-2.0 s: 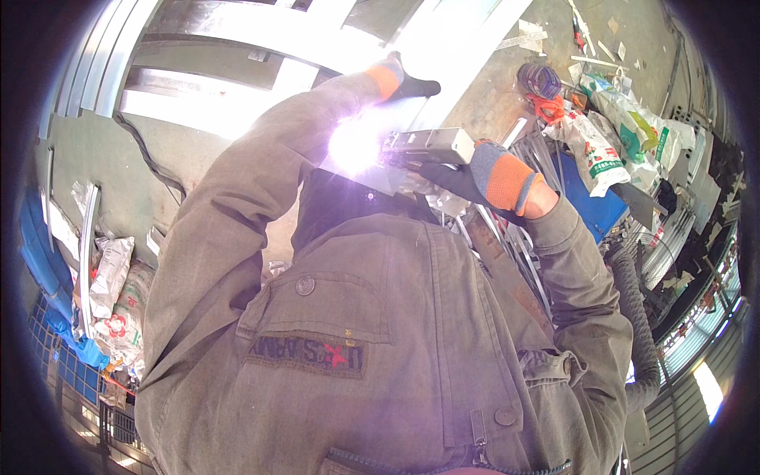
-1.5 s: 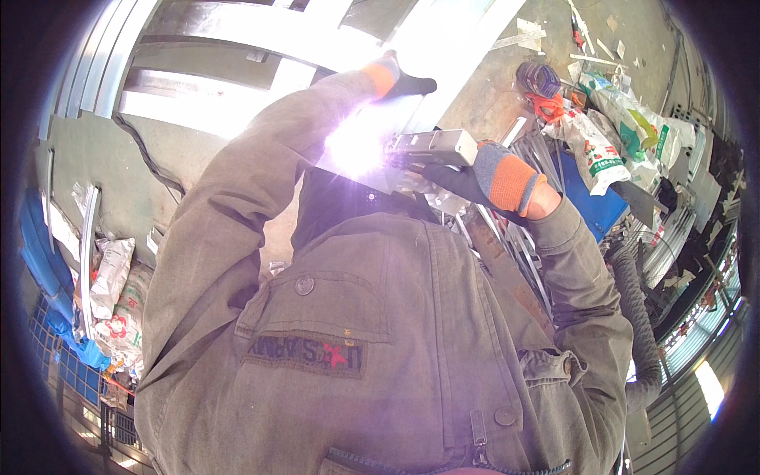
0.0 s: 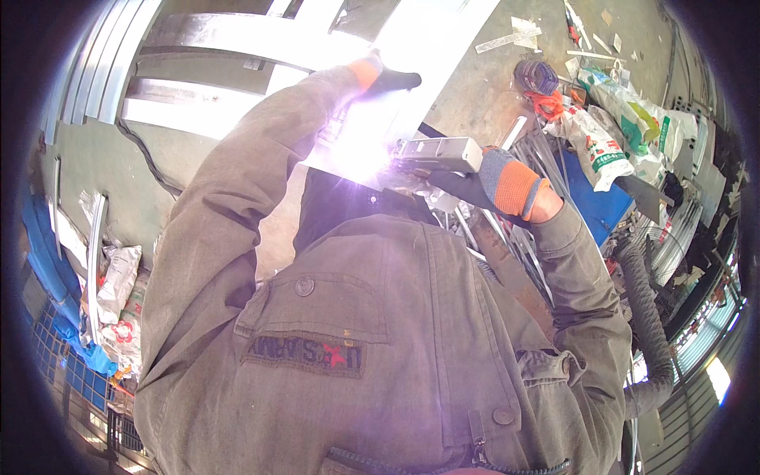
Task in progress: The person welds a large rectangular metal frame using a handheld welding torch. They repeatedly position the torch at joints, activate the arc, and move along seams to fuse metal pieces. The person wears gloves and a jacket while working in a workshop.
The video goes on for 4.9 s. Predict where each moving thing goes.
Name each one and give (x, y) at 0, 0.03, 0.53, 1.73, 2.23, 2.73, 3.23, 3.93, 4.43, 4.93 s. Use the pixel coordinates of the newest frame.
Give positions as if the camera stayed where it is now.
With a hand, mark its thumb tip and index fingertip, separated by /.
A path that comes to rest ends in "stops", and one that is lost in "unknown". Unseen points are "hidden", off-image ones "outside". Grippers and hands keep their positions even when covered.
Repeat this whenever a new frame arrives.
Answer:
handheld laser welding torch: (437, 153) (437, 154) (472, 187) (427, 227) (426, 223) (426, 225) (427, 224) (427, 224) stops
left hand: (414, 81)/(378, 60) (415, 81)/(377, 60) (380, 64)/(348, 44) (220, 107)/(210, 105) (215, 123)/(204, 107) (215, 125)/(204, 107) (213, 122)/(200, 106) (213, 115)/(203, 103) (210, 112)/(202, 102) unknown
right hand: (446, 185)/(442, 164) (446, 186)/(442, 164) (468, 219)/(465, 188) (413, 246)/(421, 229) (412, 243)/(418, 228) (412, 246)/(419, 229) (413, 253)/(414, 238) (417, 257)/(419, 244) (419, 259)/(421, 246) (421, 261)/(424, 249)

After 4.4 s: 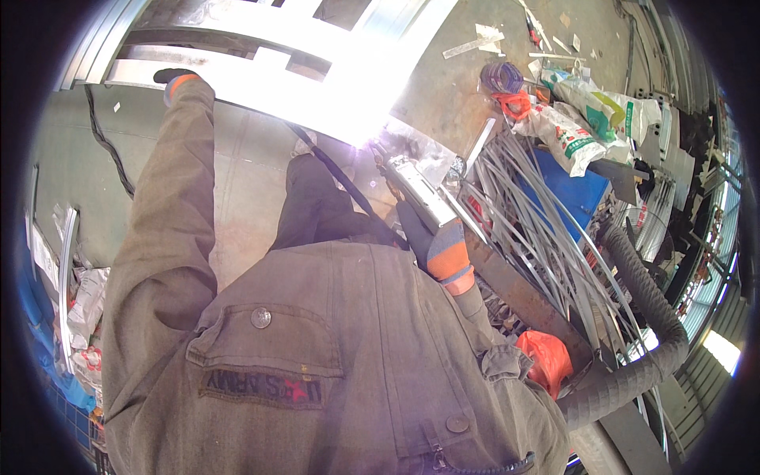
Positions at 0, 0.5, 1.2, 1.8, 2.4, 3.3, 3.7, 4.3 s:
handheld laser welding torch: (417, 190) (418, 193) (418, 197) (417, 201) (419, 205) (450, 219) (473, 192) (434, 181)
right hand: (409, 227)/(410, 212) (412, 230)/(413, 217) (420, 241)/(422, 229) (419, 248)/(422, 234) (415, 248)/(415, 229) (428, 239)/(434, 220) (444, 196)/(443, 194) (395, 222)/(404, 219)

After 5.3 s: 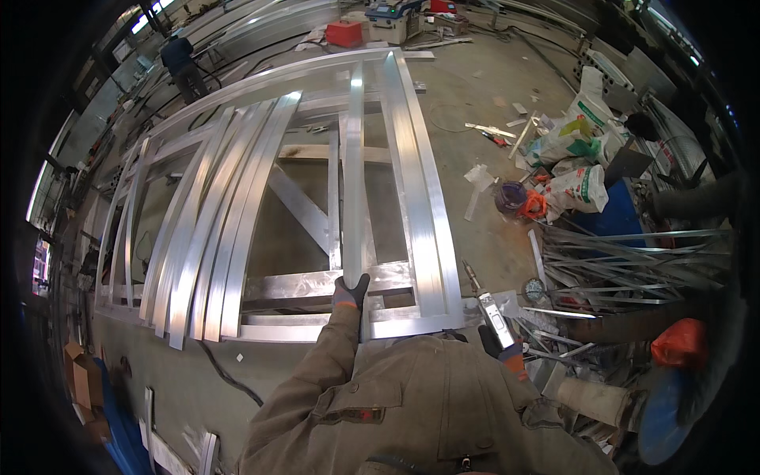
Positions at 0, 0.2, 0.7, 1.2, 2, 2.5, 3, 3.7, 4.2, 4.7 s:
handheld laser welding torch: (494, 318) (493, 322) (497, 324) (497, 323) (499, 323) (502, 326) (497, 329) (501, 327) (496, 309) (497, 295)
long aluminum slat: (354, 172) (366, 170) (373, 167) (378, 166) (386, 170) (392, 216) (398, 228) (392, 238) (396, 242) (397, 245)
left hand: (366, 278)/(343, 279) (379, 266)/(356, 264) (390, 264)/(363, 264) (398, 263)/(367, 261) (407, 262)/(375, 260) (408, 261)/(373, 258) (416, 261)/(376, 259) (405, 267)/(370, 267) (411, 286)/(370, 269) (413, 296)/(383, 286)
right hand: (495, 346)/(502, 339) (494, 347)/(501, 340) (492, 345)/(499, 337) (490, 343)/(497, 335) (488, 344)/(494, 334) (486, 348)/(493, 335) (488, 347)/(488, 332) (487, 345)/(490, 332) (493, 333)/(496, 320) (486, 311)/(484, 302)

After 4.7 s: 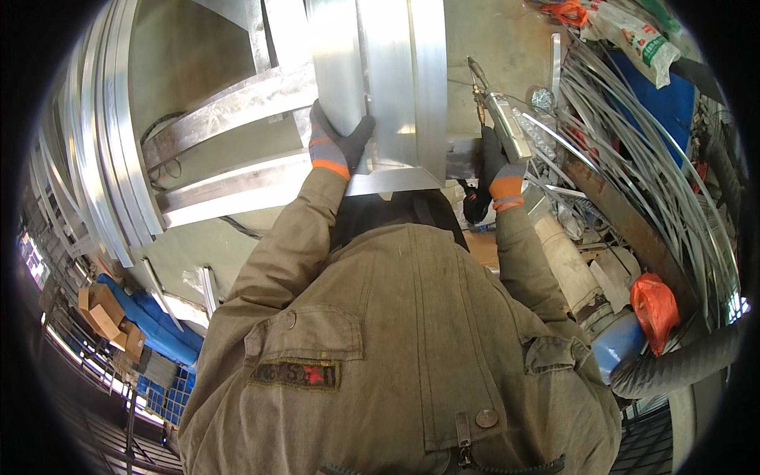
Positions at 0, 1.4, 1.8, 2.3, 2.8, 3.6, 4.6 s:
handheld laser welding torch: (507, 127) (509, 126) (507, 127) (492, 121) (492, 119) (491, 115) (557, 152)
long aluminum slat: (337, 53) (348, 51) (344, 41) outside outside outside (351, 35)
left hand: (375, 120)/(328, 97) (383, 76)/(326, 53) (374, 79)/(315, 62) (378, 79)/(317, 59) (374, 75)/(327, 56) (376, 73)/(330, 57) (360, 69)/(317, 56)
right hand: (486, 144)/(486, 129) (482, 140)/(490, 130) (482, 136)/(490, 127) (480, 156)/(486, 149) (479, 133)/(480, 123) (476, 130)/(483, 125) (533, 164)/(533, 157)

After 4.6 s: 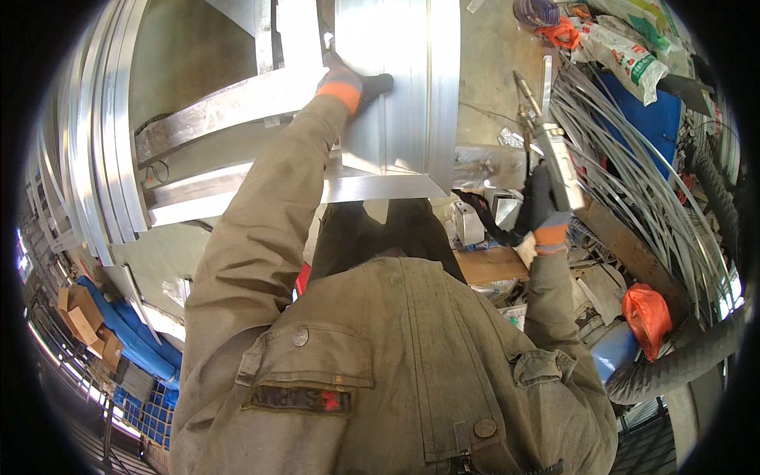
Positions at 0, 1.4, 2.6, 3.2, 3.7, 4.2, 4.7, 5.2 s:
handheld laser welding torch: (557, 163) (501, 146) (528, 134) (475, 138) (405, 140) (395, 136) stops
long aluminum slat: (360, 42) (365, 56) (343, 54) (356, 45) (386, 47) stops
left hand: (365, 77)/(323, 60) (394, 82)/(329, 59) (372, 87)/(316, 70) (391, 64)/(325, 37) (404, 70)/(346, 40) (404, 67)/(351, 41) stops
right hand: (535, 174)/(534, 168) (502, 181)/(491, 151) (527, 165)/(519, 142) (476, 177)/(460, 142) (411, 172)/(405, 149) (402, 165)/(401, 146) stops

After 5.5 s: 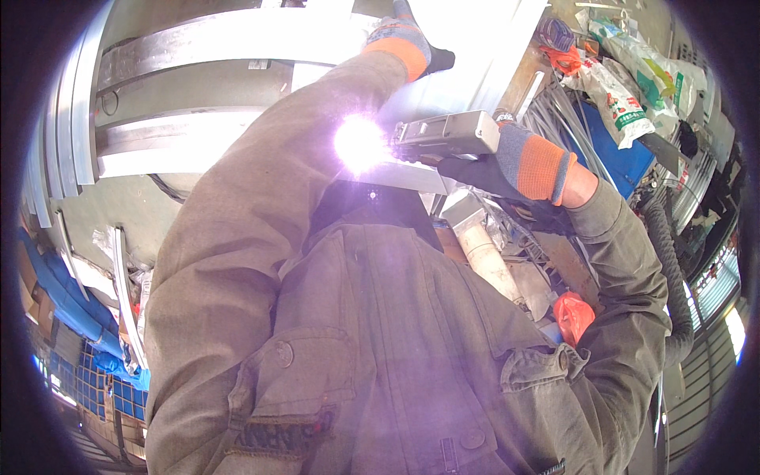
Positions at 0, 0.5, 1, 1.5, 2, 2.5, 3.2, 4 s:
handheld laser welding torch: (439, 137) (446, 138) (454, 141) (462, 144) (466, 147) (475, 151) (481, 189) (462, 153)
long aluminum slat: hidden hidden hidden (435, 28) (435, 31) (436, 33) (436, 34) (416, 56)
right hand: (449, 172)/(436, 146) (456, 172)/(441, 146) (462, 176)/(446, 149) (467, 178)/(449, 153) (475, 181)/(460, 156) (478, 185)/(462, 160) (487, 211)/(483, 178) (477, 183)/(470, 158)

